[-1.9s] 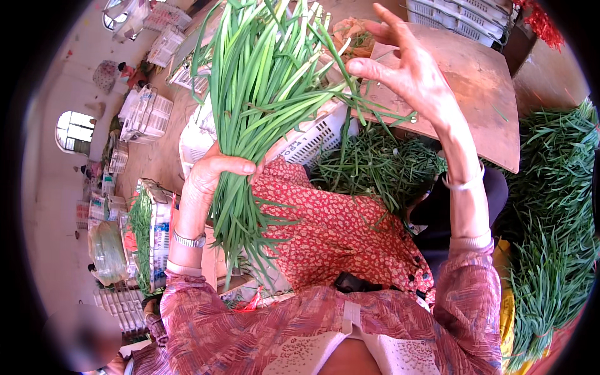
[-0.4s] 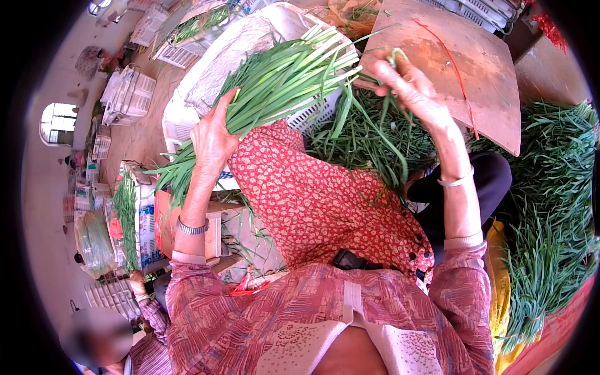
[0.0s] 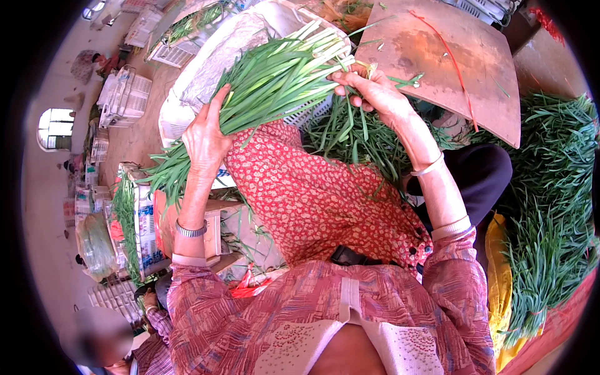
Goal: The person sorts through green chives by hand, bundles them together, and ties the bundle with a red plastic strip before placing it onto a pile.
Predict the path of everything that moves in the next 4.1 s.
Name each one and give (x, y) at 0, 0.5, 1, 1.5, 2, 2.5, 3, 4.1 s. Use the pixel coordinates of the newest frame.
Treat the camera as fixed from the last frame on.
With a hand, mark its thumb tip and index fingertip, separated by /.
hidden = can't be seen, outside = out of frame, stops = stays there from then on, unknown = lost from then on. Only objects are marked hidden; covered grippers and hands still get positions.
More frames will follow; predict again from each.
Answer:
bunch of green chives: (255, 98) (249, 121) (251, 131) (262, 135) (268, 140) (268, 147) (258, 139) (251, 128)
left hand: (237, 123)/(228, 84) (216, 138)/(225, 101) (219, 144)/(243, 106) (230, 142)/(255, 110) (229, 145)/(257, 114) (233, 152)/(249, 123) (215, 148)/(238, 116) (218, 139)/(228, 105)
right hand: (336, 76)/(330, 79) (395, 99)/(402, 93) (389, 86)/(399, 84) (331, 84)/(338, 80) (311, 91)/(326, 80) (361, 84)/(363, 72) (391, 79)/(396, 72) (333, 114)/(326, 105)

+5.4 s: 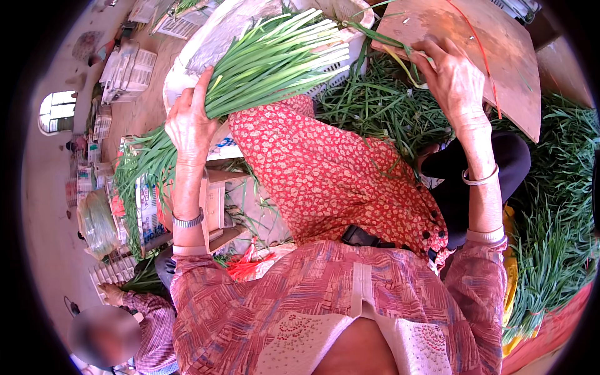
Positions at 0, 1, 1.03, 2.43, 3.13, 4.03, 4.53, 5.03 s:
bunch of green chives: (239, 86) (194, 107) (194, 111) (251, 125) (257, 117) (245, 128) (257, 122) (241, 124)
left hand: (208, 108)/(210, 69) (207, 138)/(209, 117) (206, 140)/(210, 119) (252, 170)/(266, 143) (265, 165)/(273, 134) (251, 173)/(261, 150) (263, 166)/(269, 136) (242, 173)/(255, 151)
right hand: (412, 59)/(418, 56) (460, 88)/(464, 90) (460, 92)/(463, 94) (471, 4)/(481, 1) (289, 55)/(295, 41) (465, 8)/(470, 6) (306, 69)/(325, 52) (424, 18)/(428, 15)

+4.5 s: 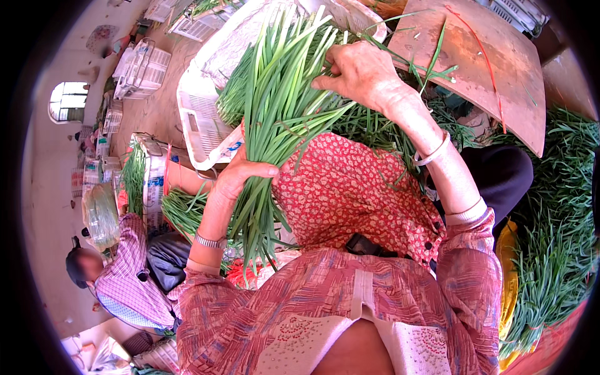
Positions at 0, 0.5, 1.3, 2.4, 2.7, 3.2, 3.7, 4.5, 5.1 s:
bunch of green chives: (270, 129) (255, 130) (270, 128) (301, 91) (375, 110) (334, 131) (341, 135) (340, 136) (347, 120)
left hand: (274, 172)/(281, 143) (253, 177)/(266, 157) (275, 154)/(285, 137) (316, 113)/(332, 101) (381, 141)/(395, 120) (264, 24)/(300, 22) (294, 42)/(313, 24) (302, 42)/(313, 34) (309, 35)/(320, 28)
right hand: (320, 81)/(338, 66) (433, 34)/(437, 31) (291, 117)/(298, 107) (357, 63)/(343, 64) (392, 56)/(357, 59) (321, 88)/(310, 84) (341, 53)/(332, 53) (323, 74)/(342, 60) (321, 37)/(328, 26)

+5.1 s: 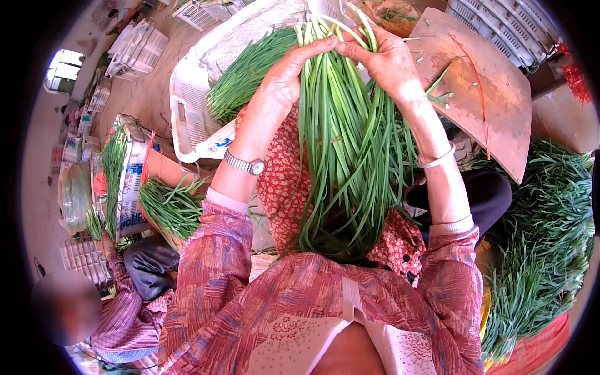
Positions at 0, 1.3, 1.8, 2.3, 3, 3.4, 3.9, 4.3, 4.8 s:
bunch of green chives: (347, 131) (368, 62) (380, 71) (361, 61) outside outside outside (558, 61) (490, 91)
left hand: (326, 44)/(336, 39) outside outside outside unknown
right hand: (337, 48)/(345, 38) outside outside (388, 9)/outside (390, 67)/(397, 58) (406, 117)/(410, 115) (399, 2)/outside unknown

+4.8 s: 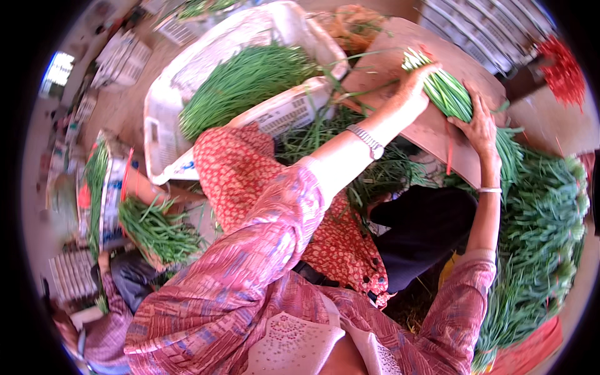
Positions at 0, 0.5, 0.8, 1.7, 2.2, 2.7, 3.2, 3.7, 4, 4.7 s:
bunch of green chives: (461, 108) (470, 106) (484, 111) stops
bunch of green chives: hidden hidden hidden (231, 107) (233, 111) (198, 66) outside (244, 11) (215, 55) (222, 108)
left hand: (434, 60)/(436, 60) (282, 47)/(285, 40) (169, 108)/(170, 106) (162, 115)/(164, 116) (162, 115)/(165, 115) (188, 105)/(174, 97) (234, 32)/outside (223, 50)/outside (201, 81)/(206, 22) (207, 135)/(203, 91)
right hand: (454, 115)/(467, 81) (476, 112)/(472, 73) (317, 63)/(301, 25) (227, 138)/(206, 118) (226, 135)/(213, 118) (199, 77)/(198, 59) outside (296, 2)/outside (280, 51)/outside (335, 33)/(332, 50)

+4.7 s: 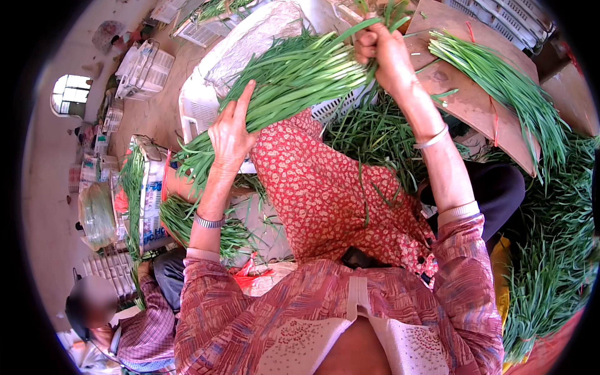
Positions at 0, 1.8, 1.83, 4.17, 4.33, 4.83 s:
bunch of green chives: (272, 96) (273, 108) (274, 108) (267, 132) (265, 136) (268, 141)
left hand: (258, 123)/(251, 81) (236, 125)/(242, 90) (236, 125)/(242, 90) (251, 132)/(267, 91) (248, 139)/(266, 97) (258, 154)/(259, 115)
right hand: (373, 20)/(373, 35) (427, 99)/(433, 94) (423, 99)/(429, 90) (291, 107)/(294, 100) (281, 109)/(288, 102) (408, 127)/(405, 122)

